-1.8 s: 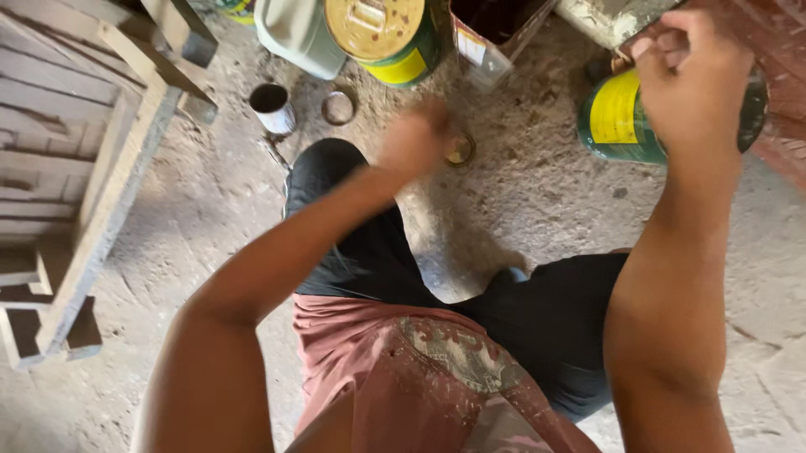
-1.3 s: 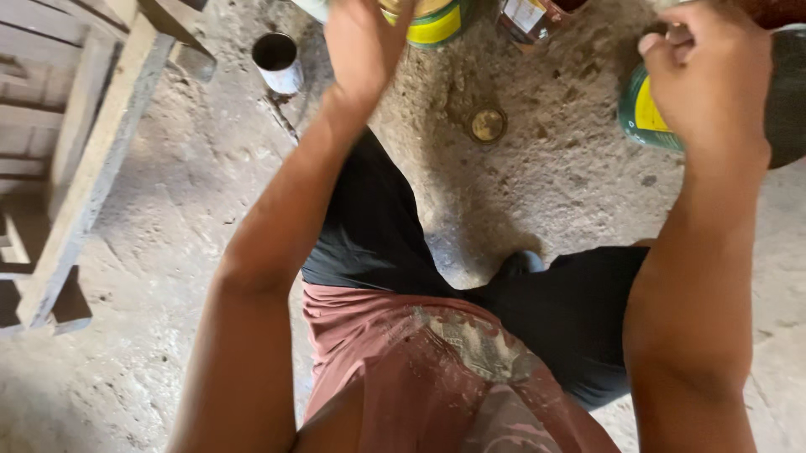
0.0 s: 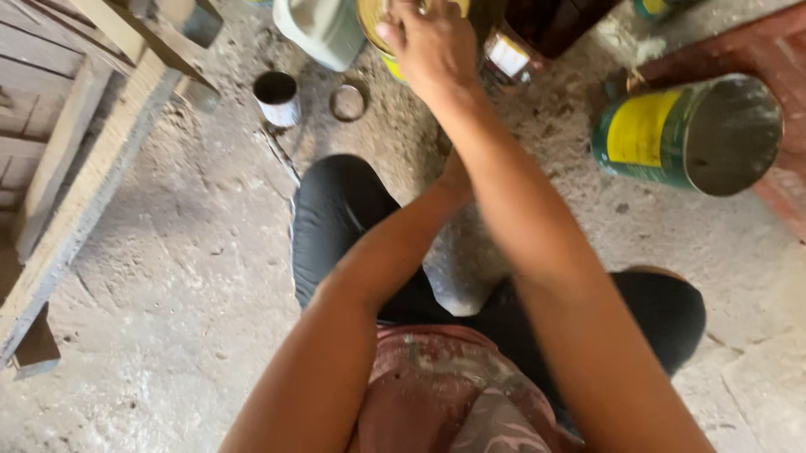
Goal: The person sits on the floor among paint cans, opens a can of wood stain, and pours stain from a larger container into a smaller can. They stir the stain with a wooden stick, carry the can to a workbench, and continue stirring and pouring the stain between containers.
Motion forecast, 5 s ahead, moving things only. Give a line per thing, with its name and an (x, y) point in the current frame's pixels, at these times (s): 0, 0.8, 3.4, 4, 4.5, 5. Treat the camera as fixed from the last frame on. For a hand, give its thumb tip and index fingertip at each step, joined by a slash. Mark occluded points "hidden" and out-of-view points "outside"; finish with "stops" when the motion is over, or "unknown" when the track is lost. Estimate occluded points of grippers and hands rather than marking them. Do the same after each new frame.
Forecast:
small round tin with green and yellow label: hidden (469, 143) (442, 171) (472, 191) (458, 151) (415, 134)
small wooden-handled prying tool: hidden (504, 139) (489, 185) stops
left hand: (498, 168)/(499, 151) (462, 146)/(463, 139) (374, 88)/(379, 77) (458, 188)/(485, 195) (453, 181)/(474, 135) (420, 159)/(417, 111)
right hand: (388, 24)/outside (497, 143)/(509, 142) (579, 66)/(581, 59) unknown

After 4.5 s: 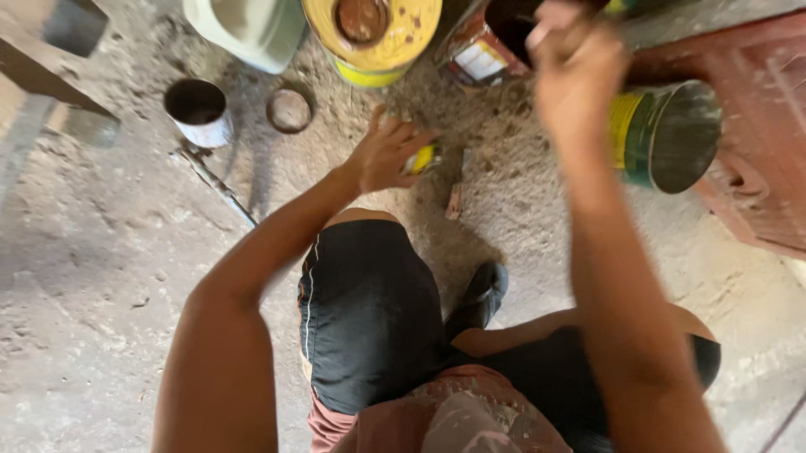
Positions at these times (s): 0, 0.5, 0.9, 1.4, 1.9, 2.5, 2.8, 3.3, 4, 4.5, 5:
small round tin with green and yellow label: (421, 159) (379, 149) (403, 103) (489, 80) (510, 77) (504, 76) (504, 76) (500, 74) (442, 43) (474, 45) (508, 54)
large rectangular open-top wood stain can: (506, 38) (517, 41) (573, 44) (666, 89) (676, 92) (645, 95) (644, 89) (633, 92) (517, 68) (535, 66) (535, 66)
wooden stirring stick: hidden hidden hidden (700, 139) (739, 162) (716, 173) (713, 175) (700, 181) hidden hidden (736, 85)
left hand: (413, 186)/(432, 136) (380, 169)/(373, 117) (399, 135)/(383, 51) (480, 117)/(455, 32) (510, 118)/(490, 31) (506, 110)/(485, 37) (507, 110)/(485, 34) (500, 112)/(480, 38) (469, 76)/(408, 7) (486, 81)/(439, 1) (488, 85)/(474, 5)
right hand: (533, 23)/(542, 20) (507, 67)/(518, 41) (575, 103)/(579, 95) (719, 190)/(702, 147) (772, 218)/(752, 164) (761, 204)/(736, 150) (772, 202)/(749, 156) (750, 200)/(731, 153) (514, 110)/(525, 98) (546, 104)/(557, 100) (780, 147)/(802, 124)

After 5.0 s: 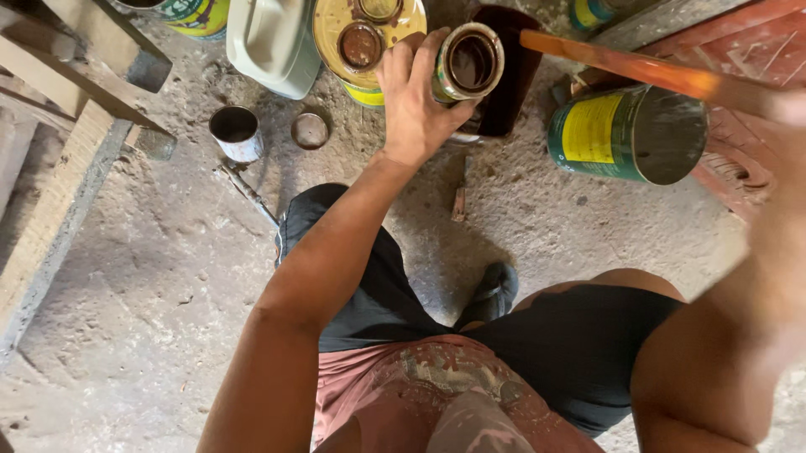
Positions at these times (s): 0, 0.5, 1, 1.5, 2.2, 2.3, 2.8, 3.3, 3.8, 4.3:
wooden stirring stick: (655, 72) (600, 120) (616, 127) (625, 108) (609, 115) (620, 103) (612, 107) (611, 99) (606, 107) (624, 102)
right hand: (701, 120)/(712, 98) (594, 141)/(615, 124) (612, 109)/(621, 96) (626, 121)/(635, 104) (630, 108)/(641, 94) (631, 108)/(644, 93) (630, 122)/(636, 103) (628, 105)/(638, 91) (622, 106)/(633, 93) (634, 111)/(649, 92)

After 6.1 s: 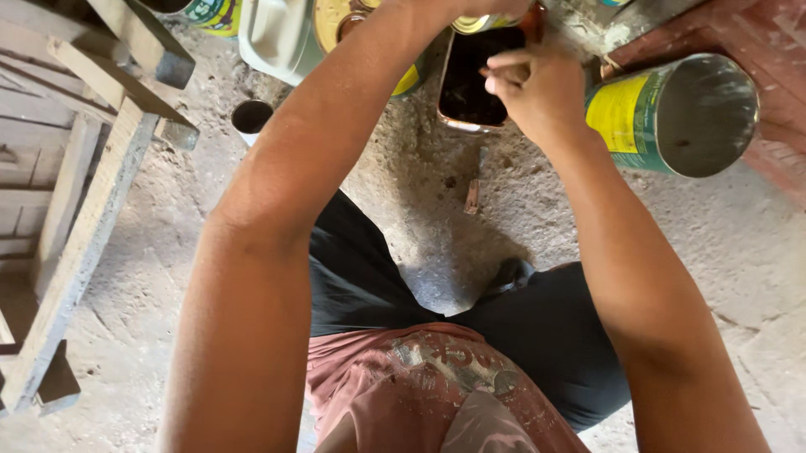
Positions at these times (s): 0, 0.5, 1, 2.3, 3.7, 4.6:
small round tin with green and yellow label: hidden hidden (444, 59) (492, 69) (508, 71) outside
large rectangular open-top wood stain can: (485, 73) (485, 73) (466, 85) (580, 100) (585, 85) hidden
wooden stirring stick: (506, 74) (515, 73) hidden (696, 139) hidden outside
right hand: (497, 82)/(504, 67) (495, 85)/(501, 81) (472, 136)/(483, 105) (693, 148)/(672, 122) (689, 155)/(684, 115) outside

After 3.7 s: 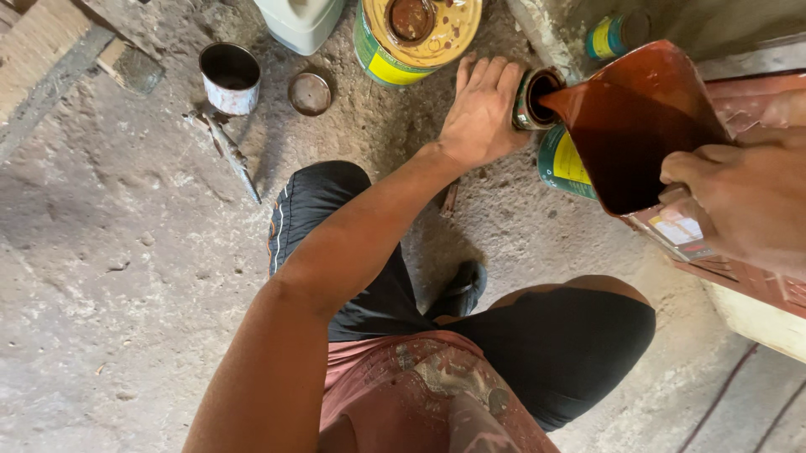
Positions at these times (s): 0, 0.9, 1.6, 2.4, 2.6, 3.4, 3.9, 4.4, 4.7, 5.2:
small round tin with green and yellow label: (538, 99) outside hidden outside outside outside outside outside outside outside
large rectangular open-top wood stain can: (645, 145) outside hidden outside outside outside outside outside outside outside
left hand: (523, 134)/(520, 69) (766, 150)/outside unknown
right hand: (679, 212)/(680, 180) outside unknown

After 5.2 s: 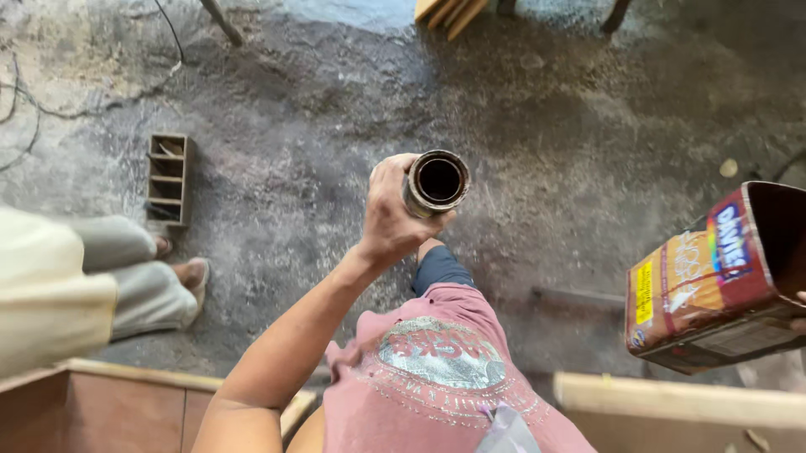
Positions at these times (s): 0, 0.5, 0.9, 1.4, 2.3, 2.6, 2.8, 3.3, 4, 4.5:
small round tin with green and yellow label: (436, 184) outside outside outside outside outside outside outside outside outside
large rectangular open-top wood stain can: (720, 277) outside outside outside outside outside outside outside outside outside
left hand: (447, 210)/(421, 158) outside outside outside outside outside outside outside outside outside
right hand: (733, 304)/(728, 279) outside outside outside unknown

